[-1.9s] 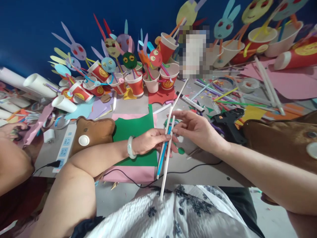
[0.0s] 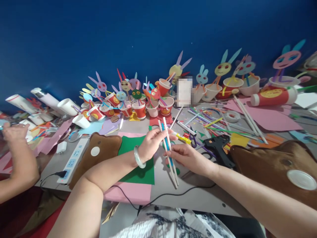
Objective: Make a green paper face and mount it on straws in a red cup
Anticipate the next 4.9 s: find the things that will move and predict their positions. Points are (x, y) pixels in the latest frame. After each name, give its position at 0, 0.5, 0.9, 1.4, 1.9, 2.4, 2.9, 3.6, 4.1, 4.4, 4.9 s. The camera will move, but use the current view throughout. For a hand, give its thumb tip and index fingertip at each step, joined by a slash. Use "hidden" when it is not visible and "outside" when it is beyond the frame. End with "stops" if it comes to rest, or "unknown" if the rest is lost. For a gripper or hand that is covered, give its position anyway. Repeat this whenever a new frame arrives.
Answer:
bundle of white and blue straws: (169, 152) (169, 153) (170, 153) (168, 158) (169, 160) (171, 161) (167, 171) (169, 176) (170, 158) stops
left hand: (169, 128)/(174, 131) (169, 129)/(176, 128) (170, 130)/(177, 131) (167, 129)/(174, 132) (171, 132)/(177, 135) (170, 131)/(175, 133) (176, 138)/(176, 144) (178, 142)/(179, 148) (165, 129)/(168, 132) (165, 129)/(170, 132) (165, 128)/(172, 129)
right hand: (164, 152)/(168, 162) (167, 153)/(166, 160) (168, 152)/(165, 161) (165, 159)/(164, 168) (165, 154)/(163, 164) (165, 153)/(167, 163) (184, 134)/(177, 125) (184, 138)/(169, 134) (167, 152)/(160, 150) (166, 151)/(163, 160) (166, 151)/(163, 161)

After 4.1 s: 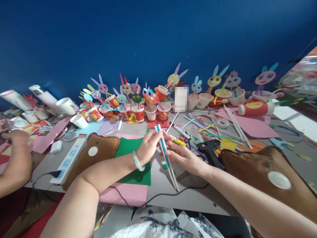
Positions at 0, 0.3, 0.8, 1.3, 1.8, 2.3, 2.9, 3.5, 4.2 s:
bundle of white and blue straws: (167, 158) (168, 160) (167, 159) (167, 161) (167, 160) (167, 161) (166, 163) (165, 172) (164, 180)
left hand: (164, 130)/(166, 134) (164, 130)/(168, 134) (164, 130)/(170, 131) (164, 130)/(170, 132) (165, 132)/(171, 133) (165, 132)/(172, 133) (165, 132)/(169, 137) (175, 142)/(177, 149) (180, 149)/(178, 157)
right hand: (165, 151)/(158, 151) (164, 152)/(160, 161) (164, 152)/(161, 161) (163, 154)/(157, 161) (163, 154)/(157, 160) (163, 154)/(158, 161) (162, 157)/(164, 167) (178, 141)/(166, 134) (170, 141)/(173, 145)

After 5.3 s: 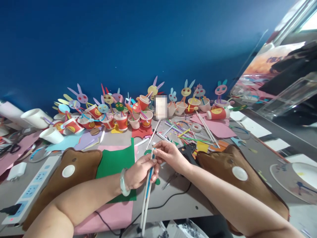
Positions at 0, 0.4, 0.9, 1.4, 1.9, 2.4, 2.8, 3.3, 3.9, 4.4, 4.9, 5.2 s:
bundle of white and blue straws: (148, 188) (146, 169) (140, 166) (141, 172) (141, 180) (141, 181) (142, 180) (140, 195) (139, 187) (134, 163) (135, 166) (135, 166)
clear tape roll: (196, 127) (196, 127) (196, 127) (196, 127) (196, 127) (196, 127) (196, 127) (196, 127) (192, 115) (154, 134) (150, 143) (149, 144)
left hand: (159, 157)/(159, 162) (148, 144)/(147, 146) (145, 139)/(142, 140) (147, 142)/(144, 145) (149, 147)/(147, 149) (150, 149)/(148, 150) (152, 152)/(149, 151) (161, 168)/(159, 169) (158, 161)/(156, 163) (144, 140)/(144, 142) (152, 144)/(150, 144) (152, 144)/(147, 147)
right hand: (153, 150)/(154, 149) (143, 178)/(156, 182) (150, 174)/(151, 177) (151, 170)/(151, 171) (180, 174)/(175, 169) (205, 129)/(201, 126) (234, 167)/(236, 165) (205, 134)/(205, 131) (190, 122)/(192, 120) (153, 142)/(154, 138) (156, 142)/(156, 150) (154, 149)/(151, 151)

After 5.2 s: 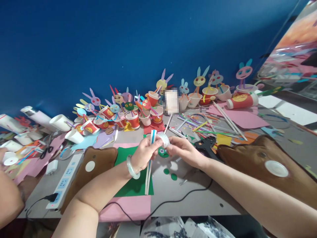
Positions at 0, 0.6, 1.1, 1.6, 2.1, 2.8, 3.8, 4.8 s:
bundle of white and blue straws: (150, 162) (148, 158) (148, 161) (150, 163) (153, 165) (156, 165) (146, 174) (147, 167)
clear tape roll: (162, 140) (165, 144) (164, 145) (166, 150) (173, 159) (175, 157) (161, 179) (162, 178)
small purple-handled scissors: (184, 144) (184, 144) (184, 144) (184, 144) (184, 144) (183, 144) (189, 148) (187, 134)
left hand: (165, 139)/(160, 143) (164, 141)/(159, 139) (164, 140)/(159, 145) (166, 143)/(161, 149) (174, 148)/(164, 152) (173, 150)/(166, 152) (168, 170)/(162, 169) (168, 164)/(161, 162)
right hand: (168, 145)/(165, 147) (164, 151)/(165, 149) (163, 153)/(168, 154) (162, 150)/(168, 152) (191, 141)/(189, 142) (186, 145)/(186, 144) (185, 137)/(182, 136) (181, 140)/(184, 146)

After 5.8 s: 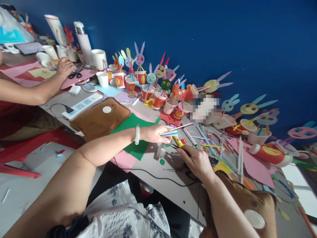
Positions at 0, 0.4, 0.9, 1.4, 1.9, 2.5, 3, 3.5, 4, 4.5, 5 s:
bundle of white and blue straws: (155, 137) (157, 140) (158, 140) (158, 139) (158, 139) (157, 140) (154, 143) stops
small purple-handled scissors: (181, 149) (176, 151) (176, 151) (176, 151) (176, 151) (176, 149) (178, 149) (179, 151) (184, 153) (186, 152) (195, 144)
left hand: (170, 142)/(167, 142) (172, 146)/(169, 145) (173, 147)/(170, 145) (173, 147)/(170, 145) (173, 147)/(169, 146) (175, 143)/(175, 144) (175, 141)/(173, 142) (174, 144)/(173, 144) (177, 143)/(171, 144) (177, 146)/(173, 147) (173, 147)/(171, 146)
right hand: (178, 149)/(180, 154) (173, 151)/(176, 155) (172, 150)/(174, 154) (172, 150)/(173, 153) (172, 150)/(173, 152) (172, 149)/(175, 153) (174, 148)/(177, 153) (176, 152)/(182, 157) (176, 149)/(181, 151) (178, 148)/(176, 149) (192, 144)/(191, 143)

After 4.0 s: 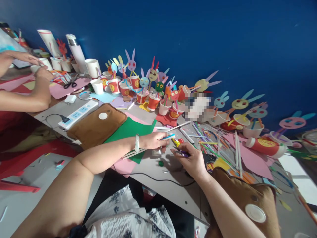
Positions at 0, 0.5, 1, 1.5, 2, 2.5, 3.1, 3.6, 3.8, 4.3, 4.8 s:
clear tape roll: (161, 151) (161, 152) (159, 152) (156, 153) (154, 152) (155, 152) (156, 151) (157, 151) stops
small purple-handled scissors: (181, 153) (183, 151) (191, 143) (188, 133) (185, 132) (189, 133) (197, 136) (204, 141) (207, 142) (180, 151) (177, 152)
left hand: (174, 143)/(168, 144) (173, 146)/(170, 148) (170, 148)/(168, 146) (169, 148)/(167, 146) (167, 147)/(167, 146) (168, 147)/(167, 145) (165, 146)/(167, 144) (167, 146)/(167, 143) (167, 146)/(167, 143) (163, 146)/(167, 142) (167, 148)/(167, 141)
right hand: (173, 149)/(178, 151) (174, 148)/(173, 149) (189, 143)/(188, 142) (182, 133)/(183, 137) (181, 134)/(184, 134) (183, 133)/(183, 136) (188, 134)/(183, 131) (187, 141)/(183, 135) (192, 138)/(186, 135) (167, 152)/(170, 151) (165, 151)/(168, 151)

